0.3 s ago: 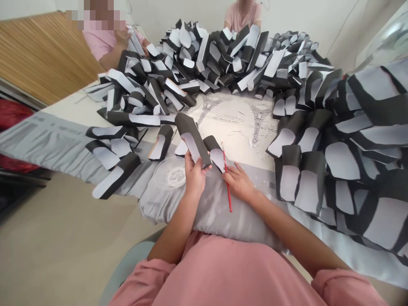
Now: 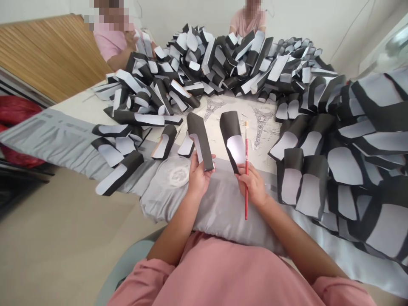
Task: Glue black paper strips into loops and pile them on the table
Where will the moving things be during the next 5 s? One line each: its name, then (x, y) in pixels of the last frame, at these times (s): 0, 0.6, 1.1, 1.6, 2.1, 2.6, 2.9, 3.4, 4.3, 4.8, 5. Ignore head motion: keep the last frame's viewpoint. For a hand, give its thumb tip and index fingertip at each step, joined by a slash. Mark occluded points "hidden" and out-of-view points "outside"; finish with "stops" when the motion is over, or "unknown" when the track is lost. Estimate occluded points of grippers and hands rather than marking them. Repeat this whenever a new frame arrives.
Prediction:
red glue brush: (247, 172) (257, 167) (252, 166) (254, 168) (258, 164) (249, 166) (263, 162) (277, 175) (265, 181) stops
black and white paper loop: (200, 141) (210, 143) (213, 144) (216, 141) (228, 145) (223, 156) (224, 155) (222, 152) stops
black and white paper loop: (233, 141) (242, 140) (242, 145) (244, 142) (248, 144) (244, 152) stops
left hand: (210, 158)/(203, 151) (218, 161)/(213, 153) (217, 159)/(213, 152) (210, 160)/(203, 151) (215, 164)/(214, 154) (227, 168)/(220, 157) (236, 181)/(232, 164) (219, 169)/(221, 160) (217, 167)/(217, 155) stops
right hand: (238, 176)/(236, 179) (243, 176)/(244, 182) (243, 173)/(241, 174) (242, 173)/(243, 175) (245, 170)/(246, 172) (243, 168)/(243, 169) (258, 176)/(252, 160) (272, 166)/(267, 157) (246, 168)/(250, 174) stops

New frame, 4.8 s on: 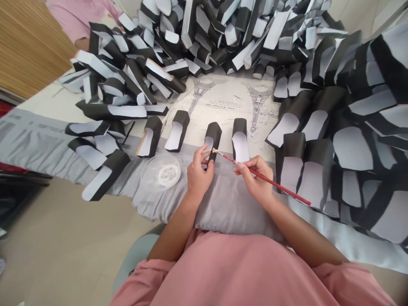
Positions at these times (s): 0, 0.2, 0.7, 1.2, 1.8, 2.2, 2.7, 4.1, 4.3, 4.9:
red glue brush: (259, 175) (260, 175) (263, 176) (259, 169) (313, 163) (295, 127) (262, 132) (265, 133) (289, 160) (253, 166)
left hand: (211, 161)/(207, 147) (211, 161)/(207, 146) (210, 161)/(207, 146) (227, 167)/(229, 155) (235, 167)/(241, 166) (246, 175)/(248, 175) (245, 174)/(249, 174) (246, 173)/(248, 173) (242, 175)/(247, 174) (213, 173)/(216, 172)
right hand: (238, 163)/(243, 169) (238, 163)/(242, 169) (241, 162)/(246, 168) (250, 161)/(247, 154) (274, 148)/(262, 144) (250, 140)/(246, 146) (238, 143)/(238, 147) (239, 144)/(238, 148) (242, 145)/(240, 146) (248, 176)/(238, 175)

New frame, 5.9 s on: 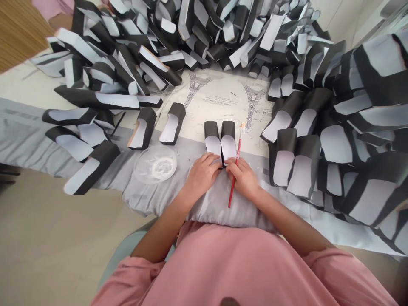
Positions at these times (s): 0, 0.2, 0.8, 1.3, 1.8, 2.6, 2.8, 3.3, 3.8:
red glue brush: (236, 166) (235, 166) (233, 168) (233, 167) (255, 164) (261, 164) (260, 164) (262, 162) (259, 161)
black and white paper loop: (212, 141) (213, 141) (213, 142) (214, 142) (214, 137) (235, 131) (234, 134) (237, 138) (236, 138)
black and white paper loop: (228, 142) (229, 142) (228, 143) (231, 144) (234, 145) (221, 133) (215, 136) (217, 139) (218, 139)
left hand: (218, 168)/(222, 168) (218, 168)/(221, 167) (218, 168)/(221, 168) (215, 168)/(219, 166) (228, 155)/(220, 156) (237, 148)/(235, 145) (232, 145)/(234, 141) (231, 147)/(237, 145) (232, 147)/(237, 147)
right hand: (231, 170)/(224, 172) (231, 170)/(224, 173) (232, 170)/(225, 173) (231, 171)/(225, 173) (244, 166)/(241, 170) (239, 167)/(246, 152) (238, 166)/(244, 151) (240, 165)/(241, 155) (236, 166)/(234, 161)

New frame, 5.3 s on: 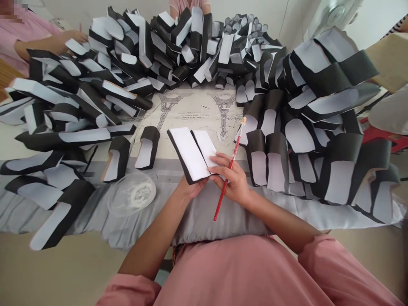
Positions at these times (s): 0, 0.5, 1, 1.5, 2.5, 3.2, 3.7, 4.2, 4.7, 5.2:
red glue brush: (230, 168) (245, 167) (222, 167) (208, 169) (208, 169) (207, 171) (206, 172) (207, 173) (207, 177) (205, 179)
black and white paper loop: (207, 150) (184, 128) (201, 157) (206, 162) (202, 165) (202, 168) (203, 168) (202, 169) (206, 165) (203, 167)
black and white paper loop: (189, 155) (202, 151) (204, 176) (209, 180) (208, 180) (208, 182) (208, 182) (209, 182) (214, 181) (211, 184)
left hand: (205, 162)/(209, 156) (193, 166)/(195, 165) (184, 177)/(191, 179) (188, 180)/(197, 182) (166, 178)/(170, 167) (164, 181)/(171, 168) (165, 180)/(172, 166) (167, 177)/(171, 166) (193, 179)/(198, 181) (190, 179)/(197, 182)
right hand: (212, 177)/(208, 171) (225, 178)/(223, 166) (213, 174)/(204, 169) (206, 172)/(205, 176) (209, 170)/(206, 175) (207, 173)/(205, 178) (207, 173)/(205, 178) stops

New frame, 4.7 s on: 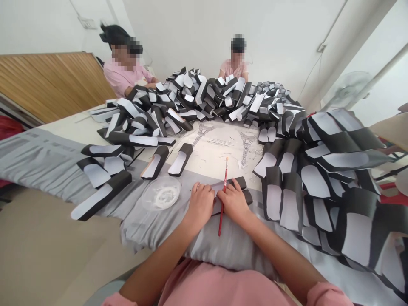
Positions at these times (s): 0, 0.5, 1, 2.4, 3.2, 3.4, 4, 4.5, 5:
red glue brush: (223, 197) (221, 199) (224, 194) (268, 185) (240, 195) (250, 193) (247, 192) (261, 190) (227, 194)
black and white paper loop: (225, 186) (222, 187) (222, 188) hidden (221, 168) (219, 168) (220, 169) (218, 158) (225, 190)
black and white paper loop: (228, 203) (226, 205) (224, 207) hidden (204, 179) (201, 178) (203, 178) (219, 177) (224, 208)
right hand: (224, 195)/(220, 199) (223, 197)/(218, 199) (225, 194)/(219, 196) (242, 191)/(242, 183) (222, 205)/(219, 197) (226, 203)/(225, 193) (226, 198)/(224, 195) (236, 194)/(236, 191) (226, 197)/(217, 190)

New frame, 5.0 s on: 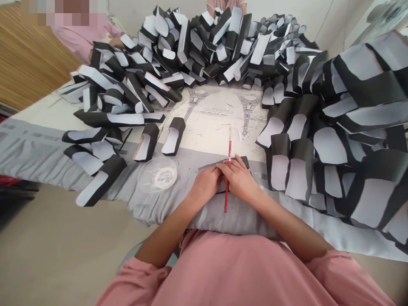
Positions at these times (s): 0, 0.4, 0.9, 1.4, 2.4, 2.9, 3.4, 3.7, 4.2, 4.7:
red glue brush: (228, 169) (227, 170) (225, 172) (224, 172) (224, 171) (223, 172) (222, 174) (222, 173) (223, 174) (281, 167)
black and white paper loop: (226, 165) (221, 168) (221, 168) (220, 169) (221, 169) (225, 168) (223, 169) (223, 169) (221, 168) (222, 156)
left hand: (220, 173)/(225, 172) (202, 179)/(205, 180) (205, 180)/(206, 179) (177, 169)/(190, 156) (190, 171)/(193, 156) (213, 178)/(215, 180) (211, 179)/(215, 181) (213, 176)/(217, 177) (216, 175)/(219, 180) (213, 171)/(215, 173)
right hand: (227, 172)/(217, 166) (227, 172)/(219, 174) (224, 174)/(221, 180) (225, 173)/(223, 179) (224, 174)/(222, 179) (220, 176)/(220, 179) (221, 176)/(219, 179) (221, 175)/(218, 177) (223, 174)/(220, 178) (254, 171)/(256, 150)

